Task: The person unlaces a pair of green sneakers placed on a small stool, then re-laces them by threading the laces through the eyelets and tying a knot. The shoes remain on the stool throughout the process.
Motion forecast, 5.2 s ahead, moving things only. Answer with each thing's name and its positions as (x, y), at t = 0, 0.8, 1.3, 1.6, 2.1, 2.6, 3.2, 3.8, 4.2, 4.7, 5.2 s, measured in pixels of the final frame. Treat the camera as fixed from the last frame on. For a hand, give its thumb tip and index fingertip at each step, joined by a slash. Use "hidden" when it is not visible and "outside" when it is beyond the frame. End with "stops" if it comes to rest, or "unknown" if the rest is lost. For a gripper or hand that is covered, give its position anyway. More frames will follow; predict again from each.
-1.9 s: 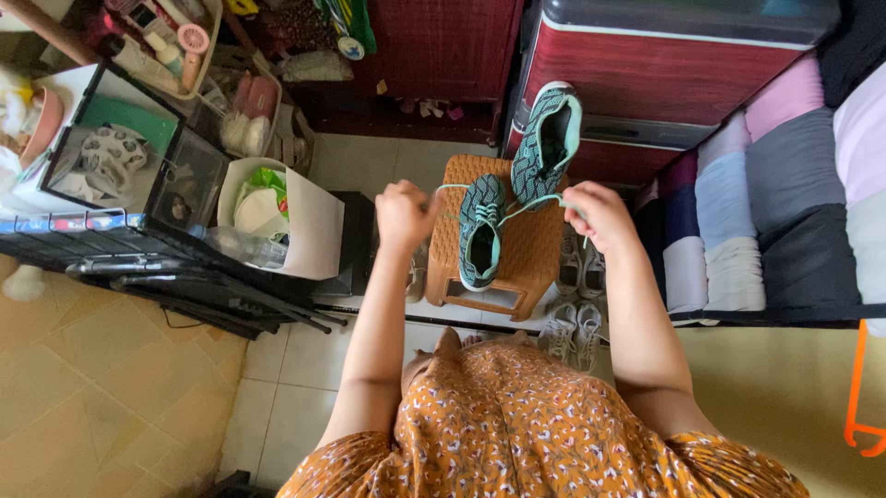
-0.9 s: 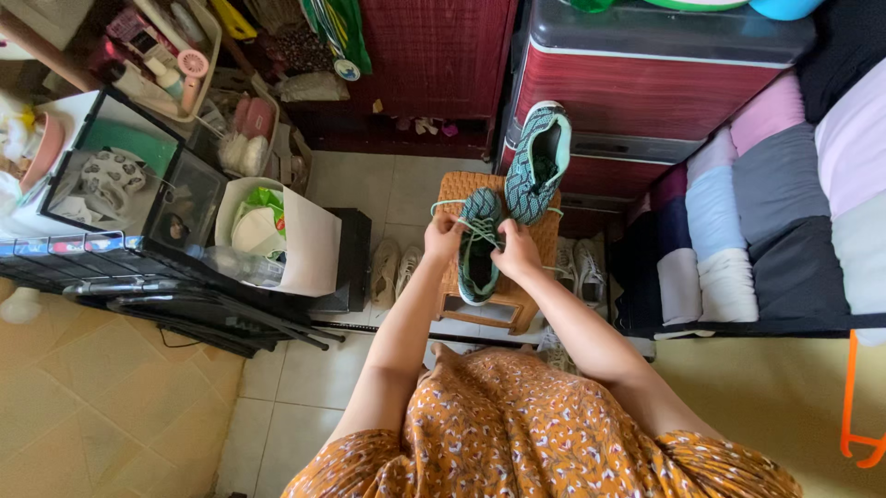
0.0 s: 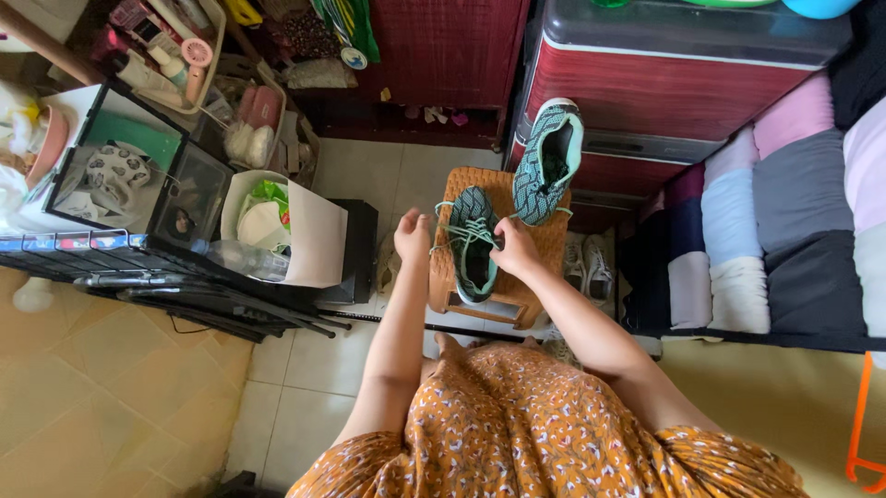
green patterned sneaker: (472, 243) (472, 243) (472, 245) (479, 243) (480, 246) (474, 246) (477, 244) (455, 243) (455, 235) (467, 247) (466, 247)
mint green shoelace: (468, 232) (466, 230) (471, 229) (485, 230) (495, 232) (509, 230) (482, 226) (455, 225) (443, 224) (451, 232) (447, 231)
left hand: (423, 216)/(403, 205) (357, 195)/(356, 201) (466, 245)/(458, 243) (458, 241)/(453, 243) (459, 243)/(453, 243) (452, 244)/(444, 244) (475, 233)/(473, 231) (457, 221)/(456, 216) (397, 207)/(389, 198) (411, 212)/(419, 211) (402, 206)/(377, 198)
right hand: (494, 252)/(499, 234) (491, 252)/(497, 235) (487, 251)/(477, 234) (531, 209)/(533, 231) (541, 231)/(539, 236) (619, 211)/(624, 213) (491, 250)/(502, 214) (475, 251)/(485, 237) (485, 239)/(492, 237) (493, 245)/(500, 247) (493, 246)/(500, 253)

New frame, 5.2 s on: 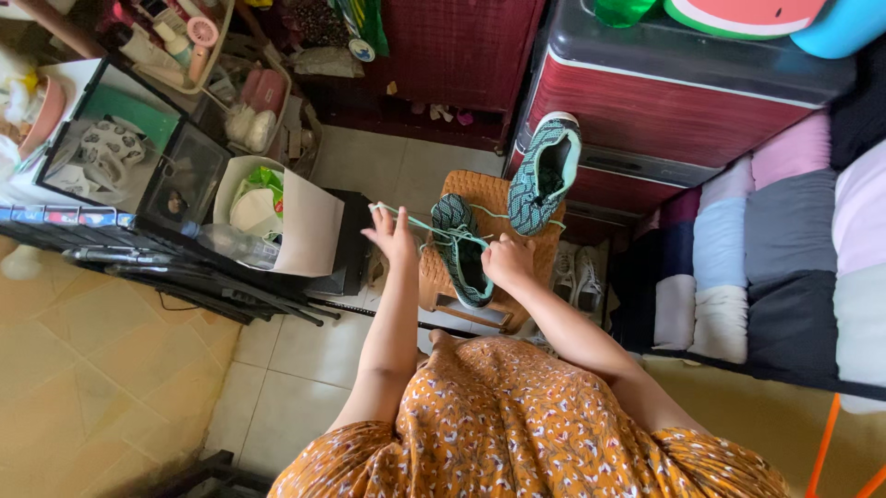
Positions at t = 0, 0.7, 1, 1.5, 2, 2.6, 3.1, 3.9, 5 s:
mint green shoelace: (443, 232) (454, 235) (461, 226) (462, 234) (454, 229) (471, 240) (514, 229) (470, 229) (450, 236)
left hand: (400, 205)/(374, 195) (394, 231)/(396, 227) (465, 249)/(464, 240) (444, 233)/(442, 231) (465, 253)/(450, 241) (463, 251)/(449, 239) (449, 248)/(438, 240) (450, 215)/(451, 216) (395, 214)/(369, 186)
right hand: (488, 251)/(494, 258) (490, 253)/(497, 259) (483, 250)/(489, 235) (485, 240)/(489, 242) (476, 242)/(470, 232) (496, 243)/(493, 249) (633, 181)/(620, 196) (491, 247)/(498, 246) (496, 244)/(503, 247)

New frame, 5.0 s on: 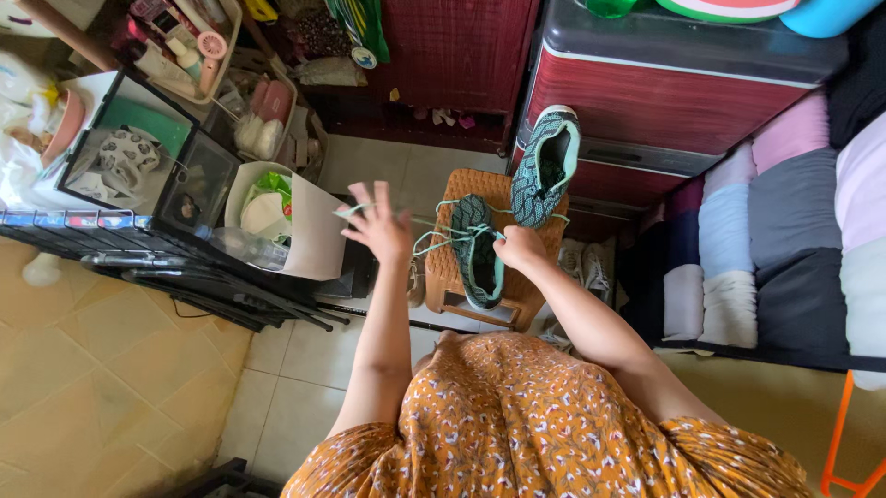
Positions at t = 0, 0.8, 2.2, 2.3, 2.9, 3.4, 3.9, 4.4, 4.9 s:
mint green shoelace: (454, 234) (469, 228) (541, 234) (537, 236) (465, 228) (441, 232) (421, 237) (474, 230) (519, 219)
left hand: (400, 213)/(374, 187) (469, 240)/(459, 235) (473, 243)/(472, 229) (480, 242)/(487, 227) (421, 204)/(426, 200) (382, 211)/(394, 218) (372, 226)/(332, 208) (478, 256)/(465, 228) (463, 246)/(457, 236)
right hand: (500, 240)/(507, 244) (491, 257)/(478, 238) (594, 216)/(588, 225) (554, 231)/(557, 232) (507, 250)/(514, 230) (503, 248)/(510, 230) (504, 244)/(511, 229) (491, 251)/(480, 226) (582, 191)/(581, 195)

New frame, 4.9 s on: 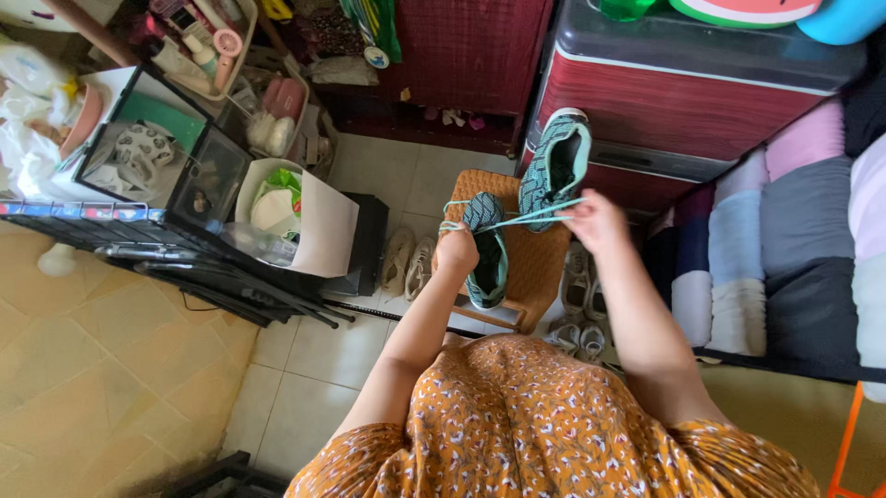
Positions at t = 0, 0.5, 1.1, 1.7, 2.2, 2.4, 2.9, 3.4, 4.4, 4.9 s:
green patterned sneaker: (485, 250) (483, 252) (483, 249) (482, 248) (484, 249) (484, 249) (484, 249) (484, 249) (448, 237) (480, 219)
mint green shoelace: (523, 219) (651, 229) (519, 227) (612, 229) (548, 233) (549, 178) (509, 180) (507, 216) (532, 235) (543, 234)
left hand: (467, 244)/(461, 234) (468, 237)/(461, 230) (467, 240)/(462, 229) (472, 242)/(464, 229) (521, 203)/(519, 184) (454, 153)/(459, 145) (389, 141)/(394, 144) (476, 232)/(450, 216) (430, 223)/(432, 207) (472, 234)/(466, 210)
right hand: (587, 191)/(585, 195) (826, 216)/(806, 214) (528, 233)/(524, 215) (643, 191)/(640, 207) (570, 196)/(566, 180) (635, 185)/(633, 174) (620, 200)/(616, 191) (555, 263)/(556, 251) (580, 250)/(578, 242) (584, 253)/(583, 250)

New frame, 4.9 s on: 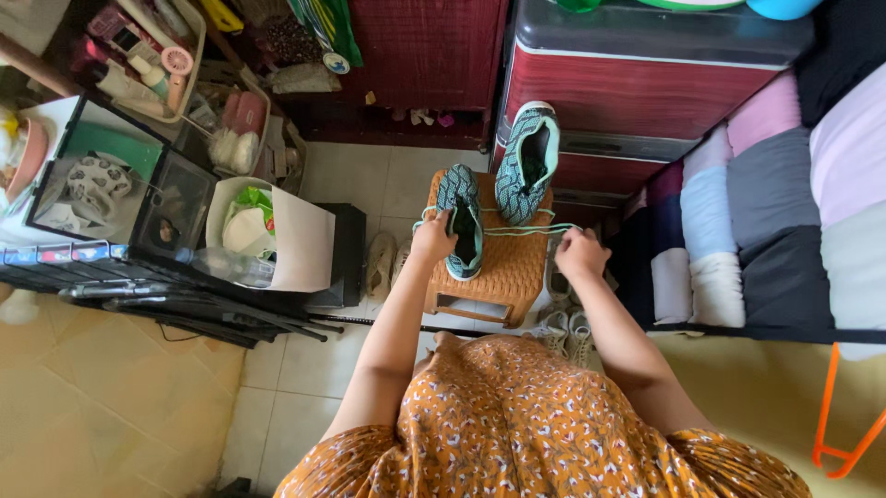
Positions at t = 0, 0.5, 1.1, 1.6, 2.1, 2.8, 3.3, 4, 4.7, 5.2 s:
green patterned sneaker: (526, 162) (526, 162) (519, 156) (521, 186) (511, 221) (511, 209) (512, 211) (524, 153) (521, 152) (536, 154)
mint green shoelace: (523, 230) (545, 205) stops
left hand: (453, 236)/(445, 212) (447, 232)/(436, 218) (447, 243)/(425, 223) (453, 244)/(445, 232) (453, 248)/(442, 232) (466, 266)/(467, 250) (484, 274)/(474, 259) (476, 279)/(472, 259) (481, 276)/(467, 255) (482, 268)/(468, 253)
right hand: (565, 245)/(565, 241) (525, 174)/(539, 150) (500, 163)/(509, 152) (548, 204)/(540, 192) (536, 241)/(524, 237) (482, 259)/(490, 228) (499, 273)/(500, 263) (559, 108)/(550, 111) (548, 101)/(527, 108) (558, 180)/(567, 169)

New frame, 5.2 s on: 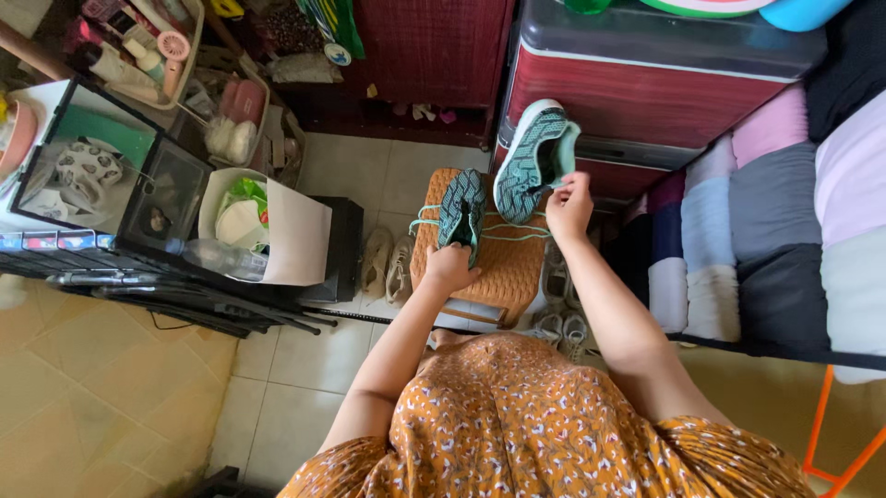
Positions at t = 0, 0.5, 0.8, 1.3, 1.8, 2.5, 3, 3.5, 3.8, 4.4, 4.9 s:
mint green shoelace: (512, 234) (512, 234) (512, 234) (512, 234) (512, 234) (512, 234) (512, 234) (531, 228) (581, 213) (694, 193) (638, 188)
left hand: (478, 272)/(464, 257) (477, 268)/(464, 258) (478, 267)/(464, 258) (477, 266)/(463, 255) (480, 256)/(464, 247) (480, 259)/(464, 249) (479, 257)/(463, 244) (488, 238)/(482, 231) (504, 231)/(503, 230) (508, 211)/(511, 212) (501, 217)/(500, 209)
right hand: (556, 186)/(566, 176) (524, 186)/(539, 186) (520, 188)/(534, 190) (521, 190)/(534, 193) (521, 191)/(533, 196) (529, 195)/(532, 196) (543, 199)/(553, 181) (526, 246)/(524, 239) (546, 205)/(551, 202) (781, 181)/(787, 180) (508, 221)/(512, 195)

